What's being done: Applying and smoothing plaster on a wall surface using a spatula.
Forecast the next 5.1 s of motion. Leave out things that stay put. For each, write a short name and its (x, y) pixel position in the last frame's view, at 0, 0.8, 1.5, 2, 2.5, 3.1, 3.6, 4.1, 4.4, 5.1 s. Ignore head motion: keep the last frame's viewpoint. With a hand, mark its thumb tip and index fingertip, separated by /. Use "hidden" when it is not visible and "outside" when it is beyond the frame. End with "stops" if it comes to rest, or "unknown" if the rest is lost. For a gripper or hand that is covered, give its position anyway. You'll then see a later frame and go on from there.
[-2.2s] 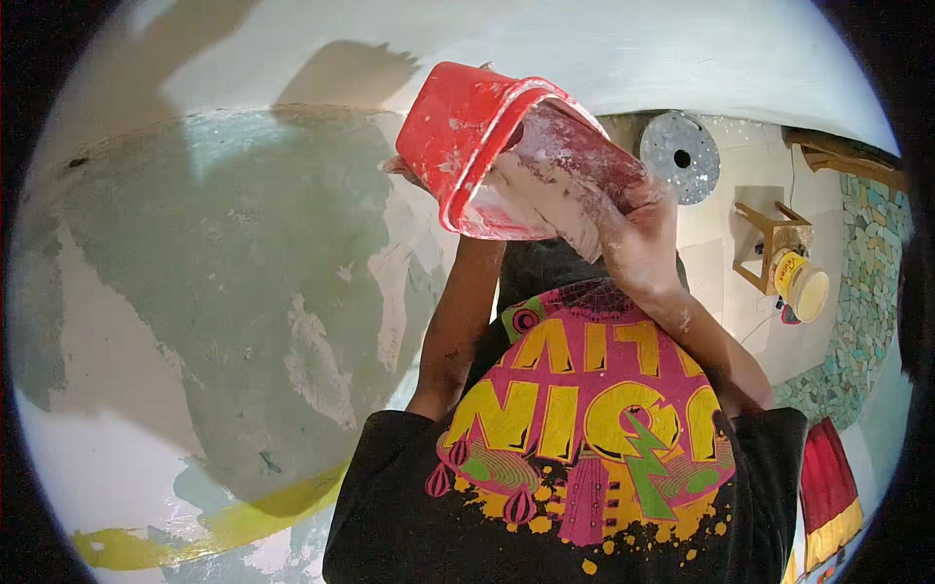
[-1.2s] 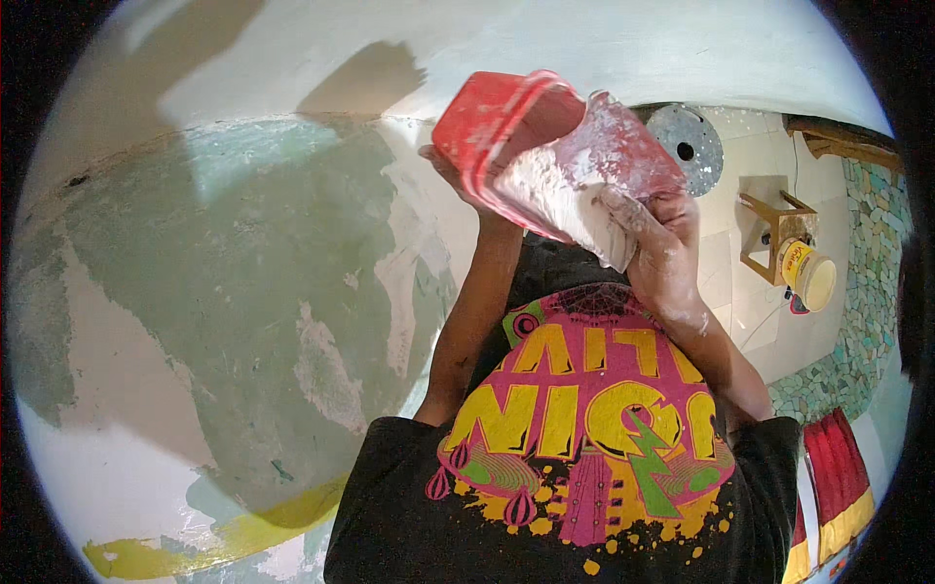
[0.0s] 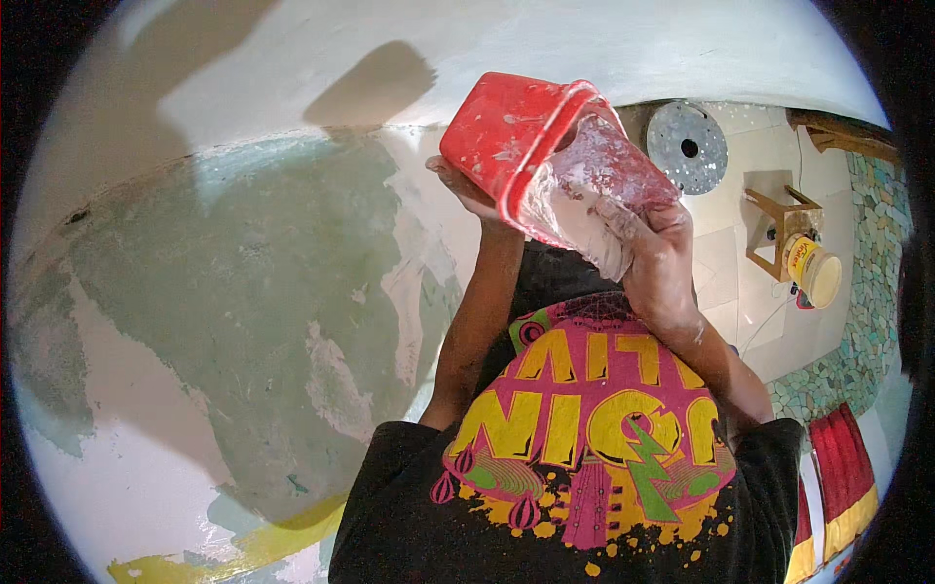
red plastic tub: hidden hidden (556, 145) (556, 126) (567, 104) (564, 116) (517, 124) (554, 182) (559, 172) (543, 131)
flat red plaster spatula: (602, 190) (595, 174) (643, 174) hidden hidden hidden (762, 176) (617, 200) (603, 220) (598, 162)
right hand: (604, 208)/(593, 176) (593, 187)/(581, 157) (645, 196)/(641, 157) unknown

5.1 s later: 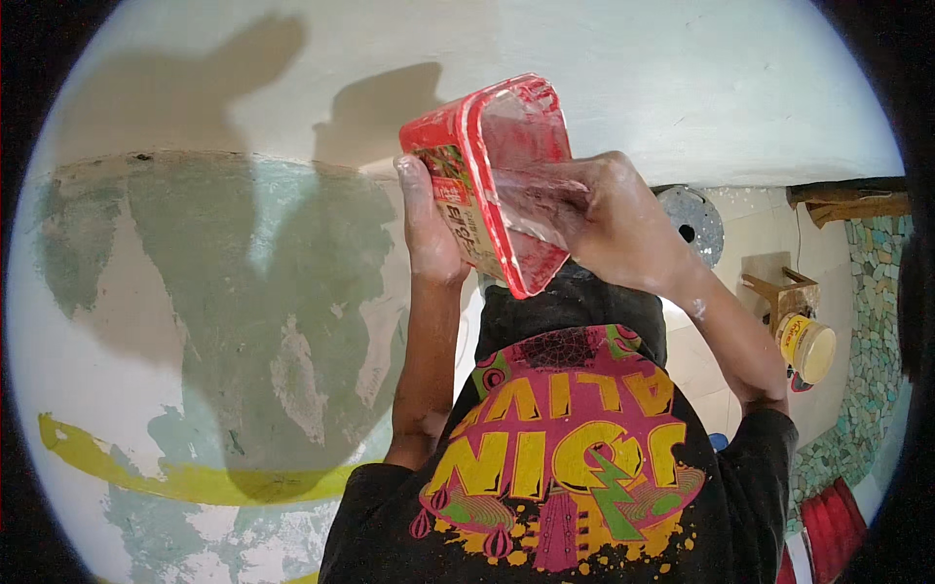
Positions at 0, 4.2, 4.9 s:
red plastic tub: (491, 178) hidden (432, 150)
flat red plaster spatula: (532, 201) (470, 118) (551, 129)
right hand: (549, 216)/(518, 185) (487, 149)/(460, 77) (532, 165)/(538, 115)

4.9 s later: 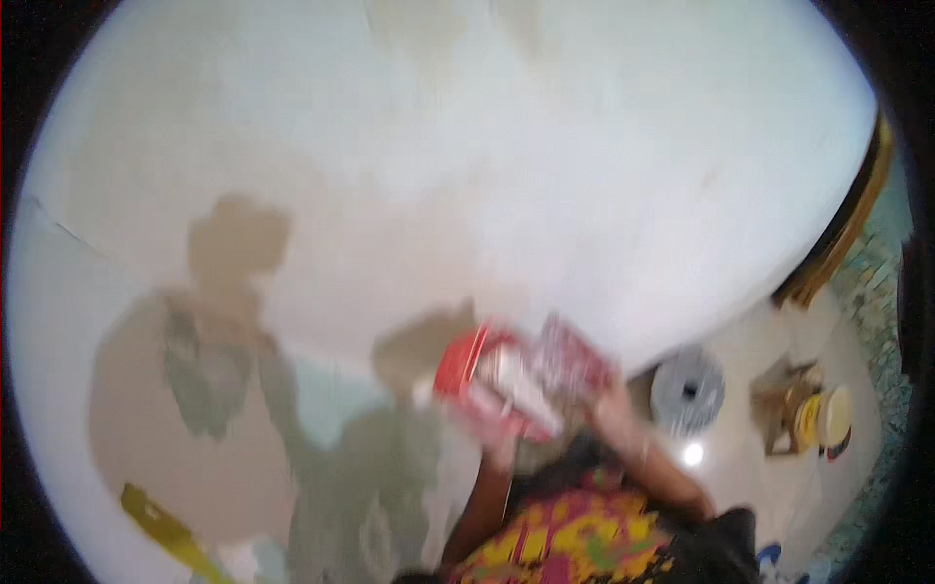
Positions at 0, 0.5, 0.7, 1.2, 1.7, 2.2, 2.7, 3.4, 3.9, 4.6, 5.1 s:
red plastic tub: (494, 380) hidden hidden hidden (567, 398) (567, 410) (568, 405) (572, 388) (602, 385) (581, 386) (566, 405)
flat red plaster spatula: (567, 359) (744, 117) hidden outside (645, 107) (730, 17) outside outside hidden (530, 146) hidden
right hand: (558, 386)/(558, 350) (760, 138)/(757, 88) unknown

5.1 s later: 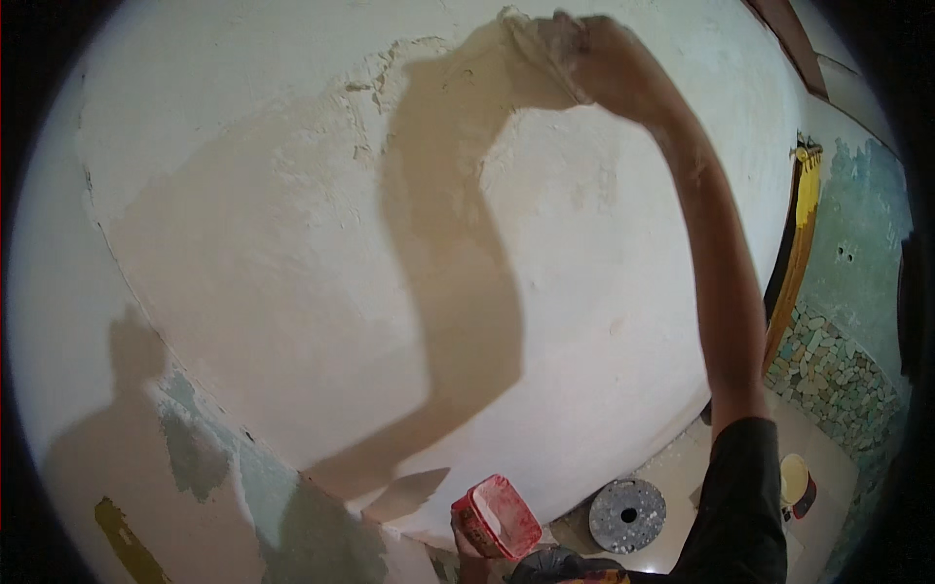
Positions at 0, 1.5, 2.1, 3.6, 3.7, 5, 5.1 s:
flat red plaster spatula: (546, 55) (464, 253) (388, 70) (389, 339) (373, 291) (365, 112) (361, 161)
left hand: (451, 507)/(477, 489) (457, 511)/(480, 497) (446, 529)/(467, 516) (457, 513)/(482, 505) stops
right hand: (560, 53)/(551, 51) (485, 247)/(450, 240) (415, 59)/(387, 62) (384, 353)/(358, 322) (386, 301)/(364, 291) (366, 161)/(325, 162) (331, 86)/(310, 99)

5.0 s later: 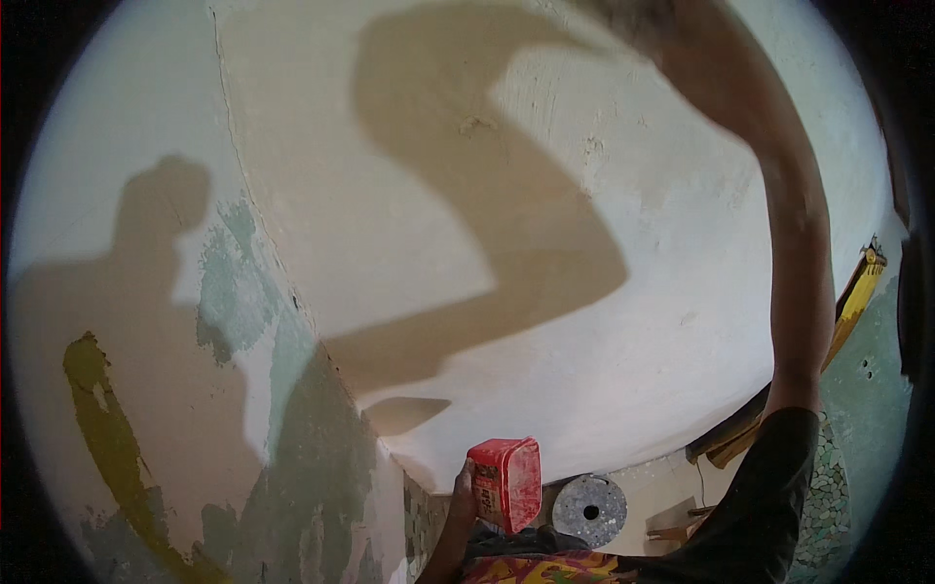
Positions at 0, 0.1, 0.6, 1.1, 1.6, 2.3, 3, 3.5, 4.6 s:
flat red plaster spatula: (621, 20) (599, 56) (493, 235) outside (498, 210) (545, 87) (513, 192) (489, 265) hidden
right hand: (602, 59)/(549, 39) outside (476, 270)/(455, 226) outside (482, 253)/(451, 192) (577, 90)/(535, 80) outside (506, 271)/(477, 245) outside

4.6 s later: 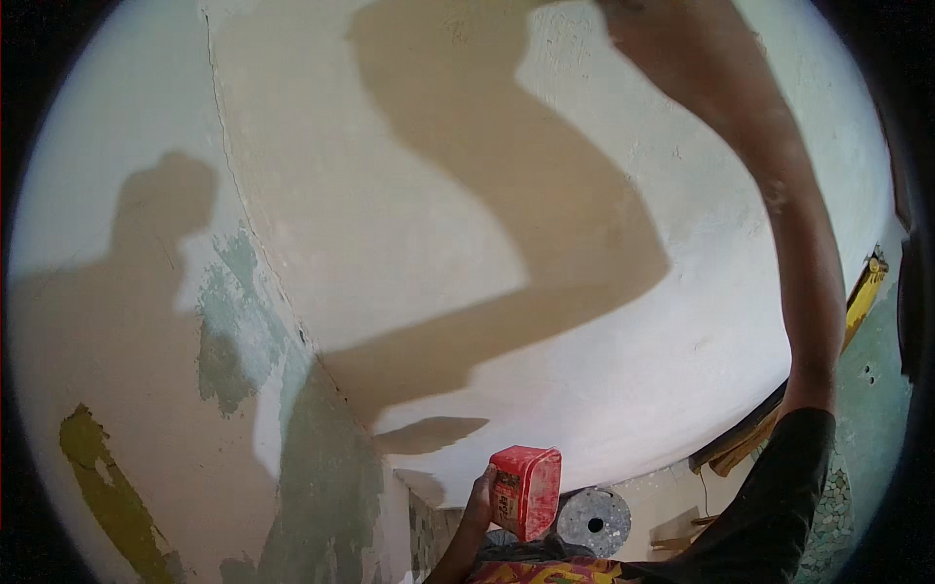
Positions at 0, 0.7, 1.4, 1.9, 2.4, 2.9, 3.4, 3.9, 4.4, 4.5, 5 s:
red plastic tub: (524, 492) (527, 491) (519, 490) (524, 488) (524, 491) (526, 493) (522, 496) (512, 499) stops
flat red plaster spatula: hidden (452, 15) (582, 68) (528, 257) (472, 101) outside (474, 236) (655, 192) (585, 234) (583, 260) (682, 181)
left hand: (486, 465)/(511, 465) (487, 460)/(514, 463) (482, 460)/(508, 463) (485, 459)/(510, 458) (483, 466)/(509, 466) (483, 470)/(509, 469) (475, 476)/(501, 470) stops
right hand: outside (498, 30)/(457, 6) (624, 100)/(567, 60) (550, 269)/(517, 228) (508, 98)/(464, 80) (491, 11)/(454, 10) (471, 279)/(458, 240) (645, 199)/(629, 157) (568, 273)/(568, 215) (566, 299)/(567, 244) (688, 201)/(672, 155)

